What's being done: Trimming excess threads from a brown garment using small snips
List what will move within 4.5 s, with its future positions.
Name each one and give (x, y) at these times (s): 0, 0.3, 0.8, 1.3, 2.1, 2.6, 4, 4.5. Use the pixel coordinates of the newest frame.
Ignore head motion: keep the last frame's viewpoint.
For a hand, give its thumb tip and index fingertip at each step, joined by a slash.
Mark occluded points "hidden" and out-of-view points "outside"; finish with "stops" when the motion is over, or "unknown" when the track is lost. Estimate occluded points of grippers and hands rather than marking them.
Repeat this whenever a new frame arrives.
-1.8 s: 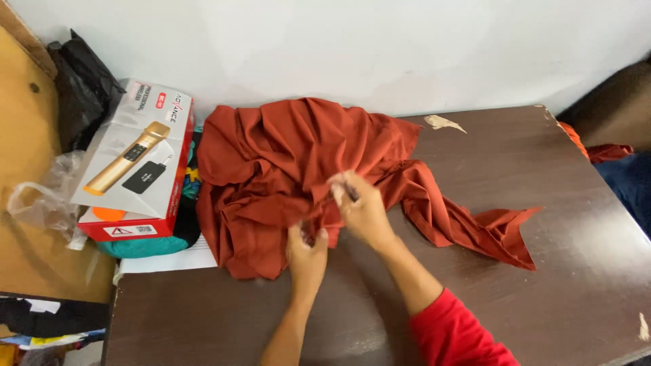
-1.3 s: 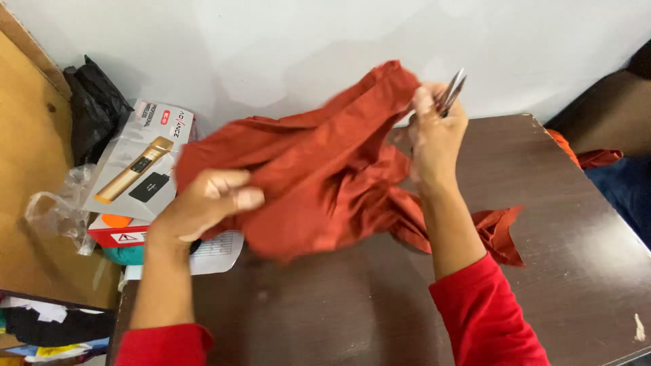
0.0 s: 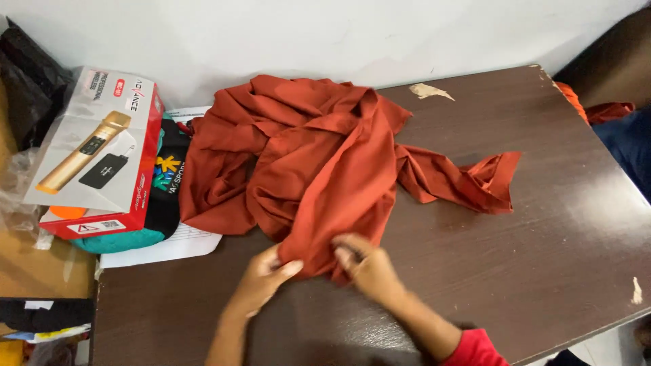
rust-brown garment: (310, 168) (303, 178) (303, 169) (296, 166) (310, 163) (306, 170) stops
small thread snips: (356, 255) (340, 289) (329, 247) (353, 166) (368, 174) (359, 225) (340, 239) (342, 241)
left hand: (300, 264)/(304, 245) (246, 268)/(241, 235) (301, 227)/(286, 207) (299, 226)/(284, 206) (316, 188)/(325, 175) (307, 241)/(315, 231) (312, 239)/(319, 237) (314, 241)/(322, 237)
right hand: (339, 252)/(334, 242) (318, 284)/(309, 281) (313, 239)/(305, 235) (338, 158)/(339, 148) (356, 182)/(344, 172) (342, 215)/(338, 210) (331, 244)/(336, 235) (332, 244)/(336, 238)

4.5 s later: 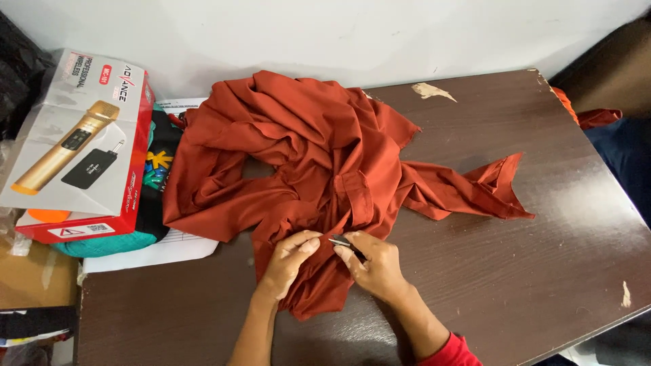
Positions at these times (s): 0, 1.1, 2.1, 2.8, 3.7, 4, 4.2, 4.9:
small thread snips: (347, 245) (349, 246) (369, 237) (385, 233) (390, 216) (372, 234) (364, 256) (352, 182)
left hand: (315, 244)/(324, 240) (315, 241)/(324, 236) (323, 245)/(322, 239) (307, 236)/(305, 237) (277, 250)/(285, 251) (273, 247)/(283, 249) (271, 246)/(281, 248) (299, 264)/(309, 263)
right hand: (337, 248)/(340, 242) (339, 252)/(344, 244) (351, 234)/(350, 235) (365, 231)/(367, 230) (371, 213)/(372, 205) (353, 226)/(360, 232) (345, 266)/(354, 279) (344, 186)/(341, 177)

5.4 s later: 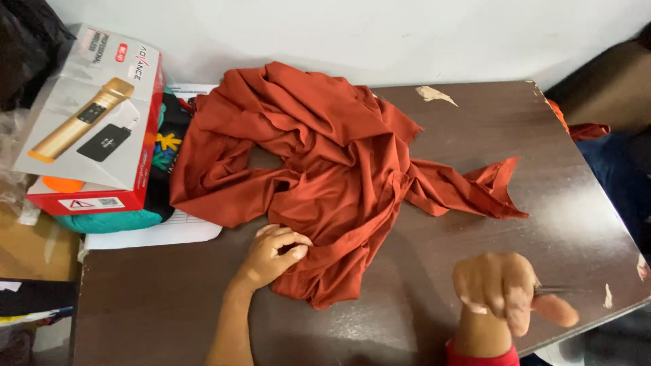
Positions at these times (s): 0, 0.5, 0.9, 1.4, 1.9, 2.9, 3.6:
small thread snips: (549, 291) (353, 176) (545, 296) (366, 238) (459, 303) outside (464, 324)
left hand: (307, 251)/(310, 244) (309, 252)/(313, 245) (285, 226)/(291, 225) (270, 219)/(277, 219) (269, 222)/(274, 220) (303, 254)/(289, 219) (257, 234)/(263, 215)
right hand: (552, 295)/(517, 312) (346, 181)/(345, 175) (526, 303)/(510, 288) (356, 240)/(361, 235) (436, 301)/(425, 312) outside (466, 324)/(453, 297)

